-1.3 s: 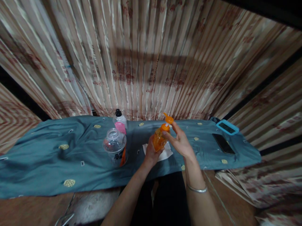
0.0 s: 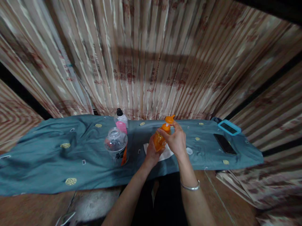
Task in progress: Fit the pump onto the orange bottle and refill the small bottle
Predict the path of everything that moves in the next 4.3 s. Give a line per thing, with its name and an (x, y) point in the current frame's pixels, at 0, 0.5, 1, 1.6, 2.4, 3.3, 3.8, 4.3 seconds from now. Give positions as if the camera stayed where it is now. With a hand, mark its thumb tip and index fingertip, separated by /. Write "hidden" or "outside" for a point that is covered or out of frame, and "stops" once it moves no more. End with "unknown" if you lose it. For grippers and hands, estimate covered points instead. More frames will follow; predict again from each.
orange pump head: (168, 122) (167, 122) (168, 122) (168, 123) (162, 121) (167, 123) stops
white tissue: (164, 153) (164, 153) (164, 153) (164, 153) (173, 149) (161, 132) (163, 135) (164, 136)
right hand: (159, 128)/(167, 125) (160, 128)/(164, 125) (160, 127)/(162, 126) (174, 136)/(173, 133) (181, 142)/(178, 146) (158, 126)/(160, 131) (158, 130)/(159, 132) (159, 135)/(160, 131)

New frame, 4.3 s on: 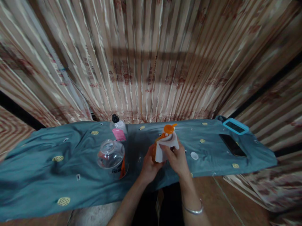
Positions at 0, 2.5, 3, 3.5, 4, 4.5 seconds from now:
orange soap bottle: (159, 149) (161, 149) (158, 149) (159, 146) (161, 139) (180, 135)
orange pump head: (168, 130) (166, 130) (158, 124) (157, 117) (171, 115) (192, 119)
white tissue: (166, 145) (174, 150) (170, 158) (165, 162) (158, 168) (158, 168)
left hand: (166, 160)/(159, 145) (167, 161)/(158, 146) (166, 156)/(155, 145) (169, 154)/(155, 142) (169, 148)/(157, 136) (182, 146)/(175, 132)
right hand: (161, 144)/(162, 138) (172, 139)/(165, 137) (167, 146)/(159, 148) unknown

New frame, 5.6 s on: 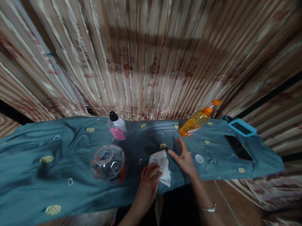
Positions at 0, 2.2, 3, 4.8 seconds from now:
small clear bottle with pink label: (117, 129) (159, 145) (163, 159) (163, 158)
black bottle cap: (113, 116) (171, 129) (167, 144) (170, 147)
left hand: (155, 180)/(164, 175) (156, 171)/(159, 161) (167, 160)/(159, 149) (164, 162)/(155, 148)
right hand: (169, 149)/(178, 137) (157, 143)/(159, 141) (160, 157)/(169, 142) (170, 146)/(173, 138)

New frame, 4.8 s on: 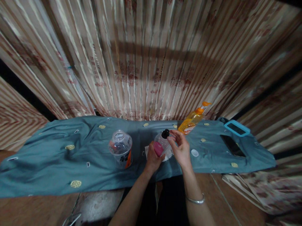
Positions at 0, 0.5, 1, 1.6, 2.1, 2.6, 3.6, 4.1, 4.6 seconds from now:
black bottle cap: (166, 134) (175, 126) (182, 151) (182, 150) (182, 150) (182, 150) (182, 150) (182, 150) hidden
large clear bottle with orange and black label: (121, 149) (121, 149) (121, 149) (121, 149) (121, 149) (122, 151) (157, 170) (189, 183) (190, 175)
left hand: (164, 155)/(156, 142) (164, 155)/(155, 142) (164, 154)/(155, 142) (166, 156)/(154, 140) (143, 178)/(138, 166) (128, 161)/(111, 149) (172, 193)/(165, 172) (186, 209)/(176, 169) (171, 156)/(154, 131)
right hand: (167, 136)/(170, 131) (171, 129)/(172, 127) (178, 149)/(182, 147) (185, 177)/(192, 169) (159, 185)/(162, 173) (126, 171)/(134, 151) (175, 183)/(164, 181) unknown

